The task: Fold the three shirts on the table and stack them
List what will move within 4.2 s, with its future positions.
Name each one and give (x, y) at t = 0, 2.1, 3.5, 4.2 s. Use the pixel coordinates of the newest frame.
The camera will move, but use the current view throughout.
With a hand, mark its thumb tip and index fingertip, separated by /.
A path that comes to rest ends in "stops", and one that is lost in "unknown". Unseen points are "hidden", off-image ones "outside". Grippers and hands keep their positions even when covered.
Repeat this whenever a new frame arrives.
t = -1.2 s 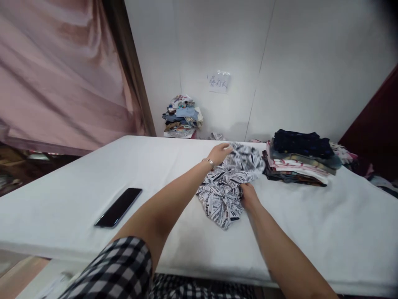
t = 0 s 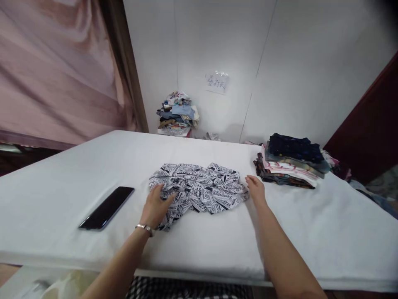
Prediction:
black and white newspaper-print shirt: (198, 189) (197, 185) (198, 199) (204, 199)
left hand: (174, 194)/(163, 185) (144, 182)/(140, 178) (151, 222)/(157, 213) (165, 211)/(163, 206)
right hand: (246, 177)/(245, 176) (235, 161)/(236, 159) (263, 227)/(260, 224) (250, 183)/(253, 184)

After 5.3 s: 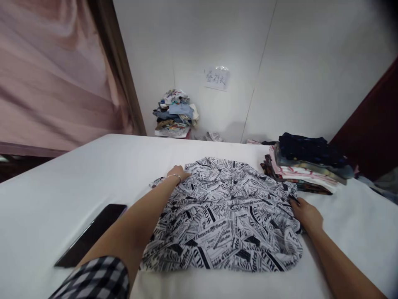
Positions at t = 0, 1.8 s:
black and white newspaper-print shirt: (224, 216) (216, 221)
left hand: (191, 174)/(184, 172) (146, 278)/(152, 273)
right hand: (290, 200)/(293, 204) outside/(254, 256)

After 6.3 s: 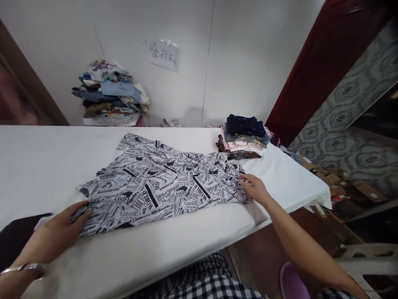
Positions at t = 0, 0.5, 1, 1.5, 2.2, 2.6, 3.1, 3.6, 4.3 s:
black and white newspaper-print shirt: (171, 183) (167, 185) (170, 185) (176, 185) (184, 186) (178, 185) (177, 188) (173, 188) (167, 186)
right hand: (241, 181)/(238, 177) (242, 185)/(240, 186) (212, 203)/(209, 189) (215, 202)/(212, 186) (219, 202)/(213, 192) (219, 201)/(214, 194) (219, 202)/(224, 209) (219, 203)/(220, 208) (228, 207)/(221, 199)

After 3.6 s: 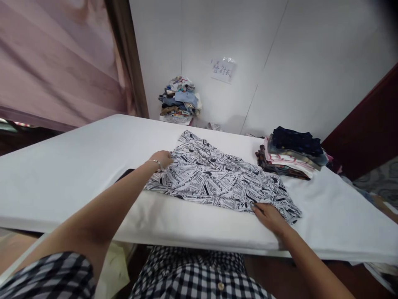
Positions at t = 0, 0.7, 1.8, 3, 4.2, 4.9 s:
left hand: (177, 161)/(173, 161) (176, 181)/(177, 180) (188, 182)/(190, 173) (187, 183)/(190, 173) (199, 154)/(195, 154) (208, 143)/(210, 140)
right hand: (253, 207)/(251, 212) (263, 212)/(256, 203) (235, 154)/(233, 156) (228, 144)/(228, 145) (240, 175)/(236, 169) (249, 122)/(244, 124)

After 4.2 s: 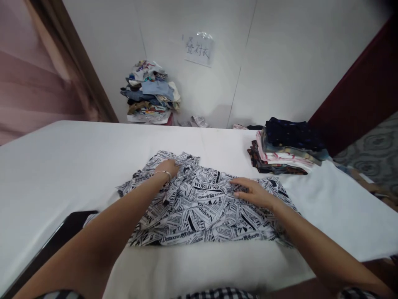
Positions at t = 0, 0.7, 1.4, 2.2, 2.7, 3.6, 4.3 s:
black and white newspaper-print shirt: (202, 203) (202, 205) (208, 201) (204, 219) (197, 217) (194, 208) (207, 210)
left hand: (181, 167)/(176, 166) (189, 154)/(192, 147) (175, 155)/(174, 153) (148, 210)/(154, 213) (158, 215)/(162, 210) (151, 210)/(158, 205) (147, 219)/(150, 219)
right hand: (235, 193)/(229, 183) (240, 120)/(233, 123) (262, 99)/(254, 103) (307, 235)/(281, 218) (224, 168)/(222, 154) (258, 181)/(252, 179) (275, 200)/(270, 197)

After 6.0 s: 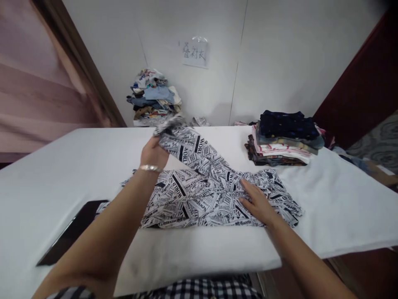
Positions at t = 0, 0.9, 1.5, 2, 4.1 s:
black and white newspaper-print shirt: (205, 193) (199, 198) (202, 200) (196, 201) (190, 197)
left hand: (159, 140)/(168, 135) (150, 190)/(150, 174) (159, 168)/(158, 169) (129, 164)/(129, 172) (159, 184)/(153, 185)
right hand: (241, 198)/(240, 180) (237, 185)/(234, 177) (232, 184)/(233, 189) (237, 176)/(242, 186) (255, 172)/(259, 162)

